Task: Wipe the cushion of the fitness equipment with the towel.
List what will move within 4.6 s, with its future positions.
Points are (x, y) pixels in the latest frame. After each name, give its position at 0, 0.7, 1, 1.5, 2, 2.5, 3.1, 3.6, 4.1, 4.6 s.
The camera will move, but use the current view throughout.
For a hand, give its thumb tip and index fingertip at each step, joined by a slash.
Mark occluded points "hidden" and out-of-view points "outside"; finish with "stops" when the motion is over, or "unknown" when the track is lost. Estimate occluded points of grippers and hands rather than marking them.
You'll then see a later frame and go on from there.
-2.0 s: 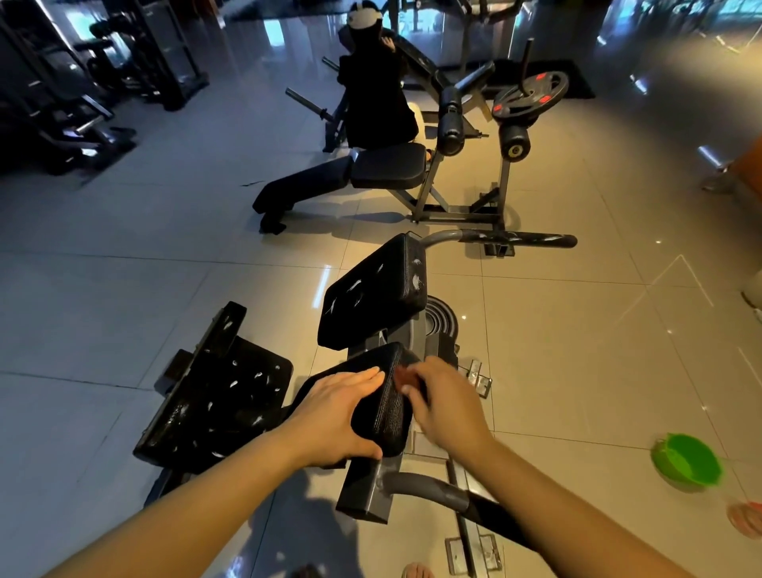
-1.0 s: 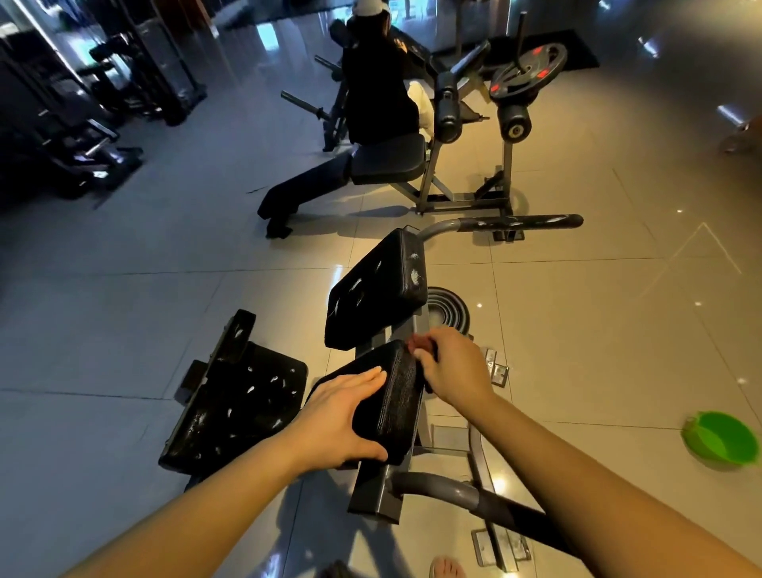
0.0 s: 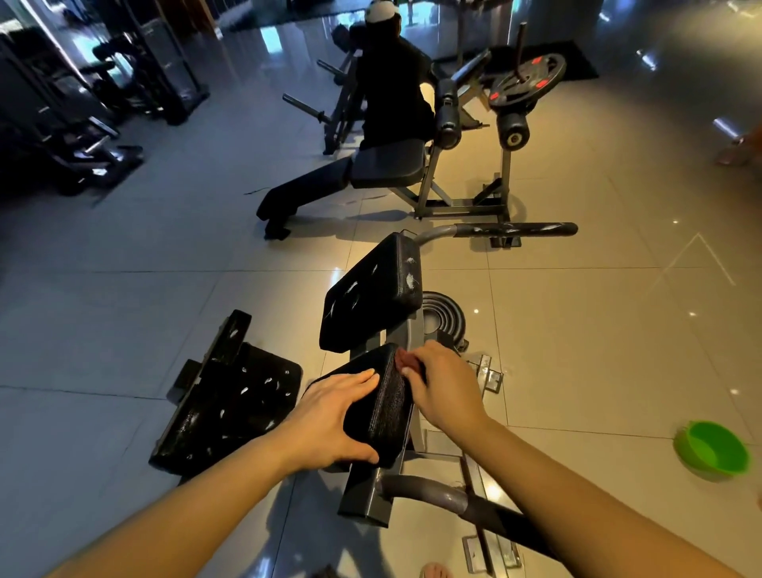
reddish-brown towel: (406, 360) (398, 429) (404, 374) (397, 394) (389, 417) (391, 424) (403, 370) (408, 367) (416, 350) (398, 394)
right hand: (403, 363)/(404, 358) (392, 441)/(385, 424) (399, 380)/(399, 373) (393, 400)/(392, 391) (384, 425)/(383, 413) (384, 432)/(381, 418) (399, 373)/(404, 366) (401, 371)/(404, 371) (424, 344)/(426, 336) (393, 407)/(397, 400)

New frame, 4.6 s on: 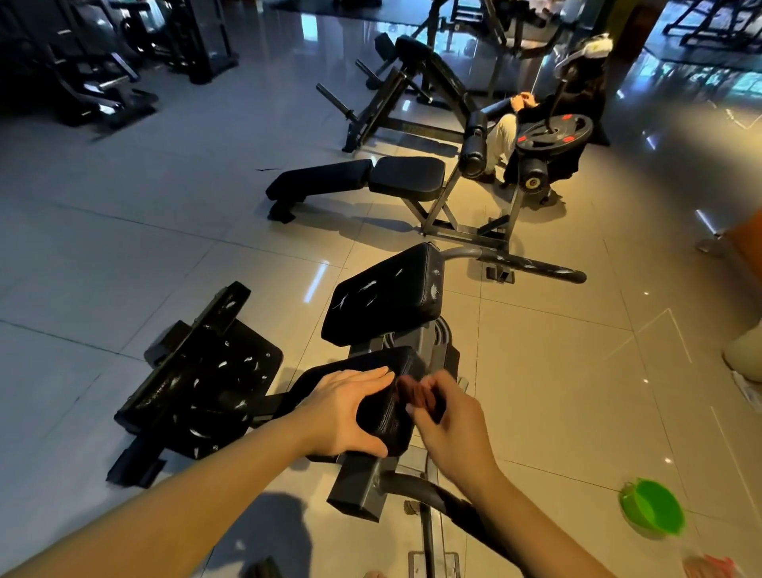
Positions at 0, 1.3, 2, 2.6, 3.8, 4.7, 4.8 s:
reddish-brown towel: (418, 394) (450, 377) (409, 438) (379, 457) (330, 447) (326, 449) (335, 448)
left hand: (387, 447)/(389, 369) (381, 447)/(393, 366) (336, 425)/(369, 369) (320, 440)/(331, 416) (311, 439)/(316, 412) (303, 441)/(318, 412) (298, 442)/(311, 412)
right hand: (410, 406)/(417, 401) (443, 377)/(446, 370) (399, 430)/(402, 421) (367, 444)/(382, 440) (324, 444)/(334, 444) (318, 452)/(332, 442) (330, 453)/(342, 447)

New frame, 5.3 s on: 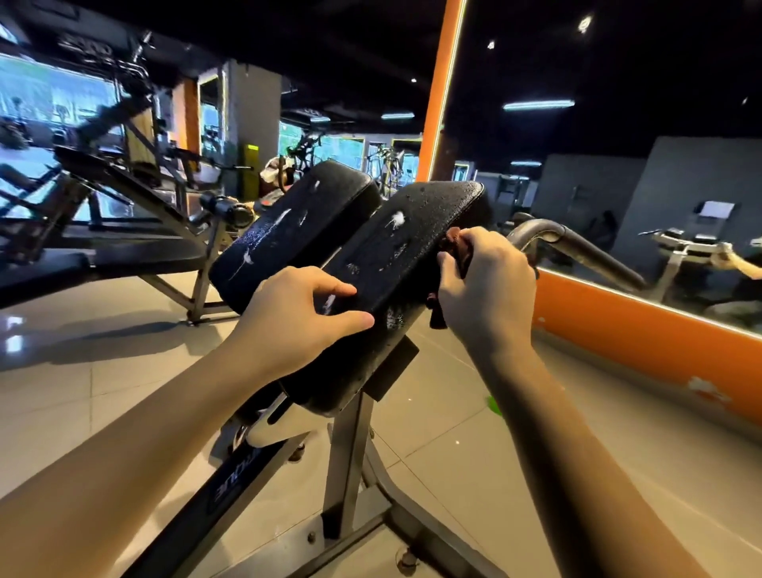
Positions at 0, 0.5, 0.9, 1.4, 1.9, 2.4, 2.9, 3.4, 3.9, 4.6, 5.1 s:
reddish-brown towel: (454, 248) (417, 288) (429, 272) (385, 323) (353, 368) (350, 371) (418, 282) (467, 237) (461, 249) (376, 382) (373, 365)
left hand: (374, 313)/(355, 287) (360, 335)/(330, 324) (338, 351)/(328, 332) (332, 356)/(329, 338) (321, 359)/(330, 333) (309, 362)/(327, 330) (330, 356)/(331, 336) (350, 346)/(339, 320) (351, 345)/(344, 321) (341, 350)/(332, 324) (338, 355)/(331, 328)
right hand: (441, 252)/(452, 242) (412, 295)/(418, 289) (434, 271)/(441, 270) (387, 332)/(395, 325) (360, 369)/(365, 362) (354, 367)/(362, 358) (422, 282)/(433, 275) (484, 207)/(494, 211) (480, 210)/(490, 206) (384, 354)/(389, 347) (383, 350)/(385, 346)

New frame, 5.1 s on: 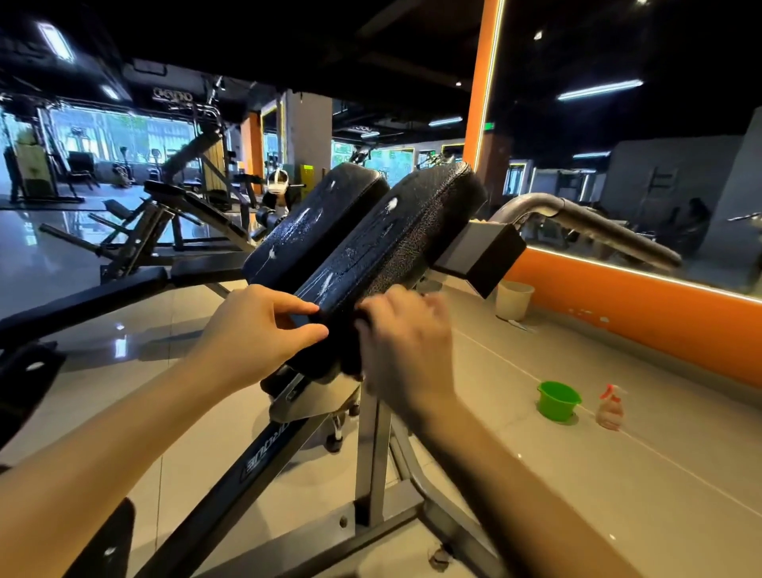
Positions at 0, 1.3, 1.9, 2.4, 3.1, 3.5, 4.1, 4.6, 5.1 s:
reddish-brown towel: (356, 334) (368, 317) (420, 240) (412, 250) (349, 345) (426, 232) (436, 241) (436, 229) (395, 327)
left hand: (324, 325)/(322, 302) (336, 316)/(327, 288) (334, 314)/(325, 289) (323, 319)/(326, 289) (323, 319)/(314, 294) (382, 259)/(376, 238) (373, 260)/(375, 240) (349, 291)/(350, 265) (345, 292)/(350, 269)
right hand: (365, 320)/(368, 317) (368, 288)/(374, 287) (424, 216)/(435, 209) (418, 236)/(427, 231) (352, 324)/(361, 325) (436, 202)/(447, 204) (438, 204)/(449, 202) (442, 197)/(456, 196) (397, 289)/(407, 270)

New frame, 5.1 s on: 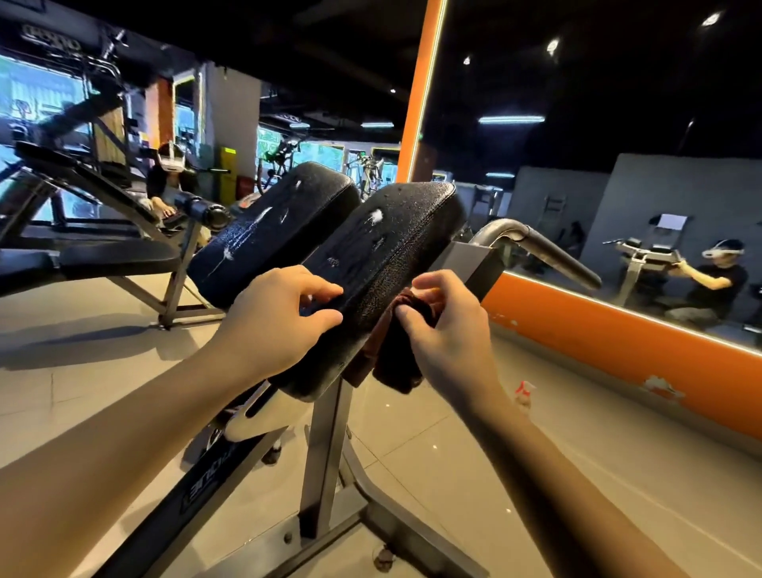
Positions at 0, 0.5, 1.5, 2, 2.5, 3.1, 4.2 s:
reddish-brown towel: (395, 343) (399, 365) (425, 234) (414, 238) (429, 221) (372, 301) (346, 352)
left hand: (343, 306)/(345, 282) (394, 338)/(387, 322) (426, 235)/(394, 235) (385, 243)/(400, 227) (364, 313)/(347, 272) (360, 311)/(349, 273) (292, 361)/(285, 363)
right hand: (399, 306)/(408, 287) (406, 317)/(407, 311) (442, 246)/(446, 218) (404, 267)/(419, 234) (432, 244)/(429, 214) (386, 317)/(374, 300) (331, 385)/(333, 352)

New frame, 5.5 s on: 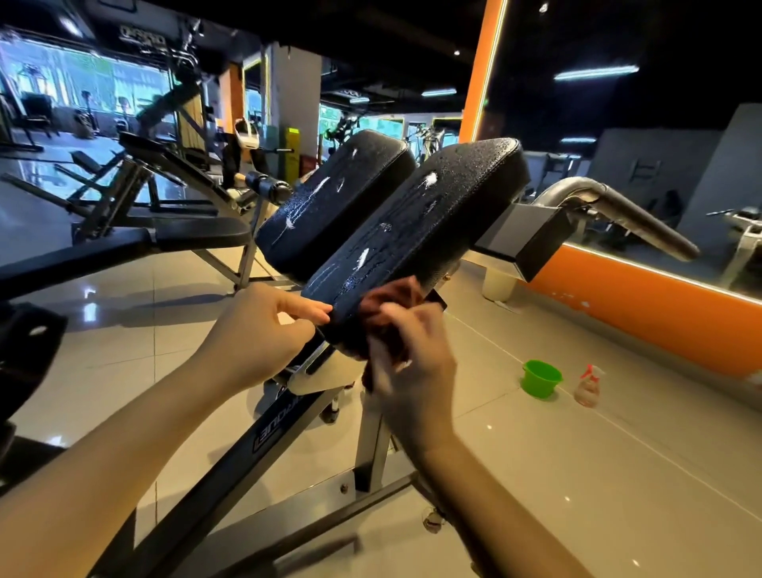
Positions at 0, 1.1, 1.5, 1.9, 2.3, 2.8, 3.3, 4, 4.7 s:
reddish-brown towel: (388, 310) (376, 364) (351, 294) outside outside outside outside outside outside
left hand: (304, 321)/(333, 312) (347, 313)/(347, 318) (340, 285)/(336, 290) outside outside outside outside/(370, 7) outside outside
right hand: (372, 339)/(382, 308) (367, 349)/(366, 332) (348, 301)/(354, 269) (375, 8)/outside outside outside outside/(452, 22) outside outside

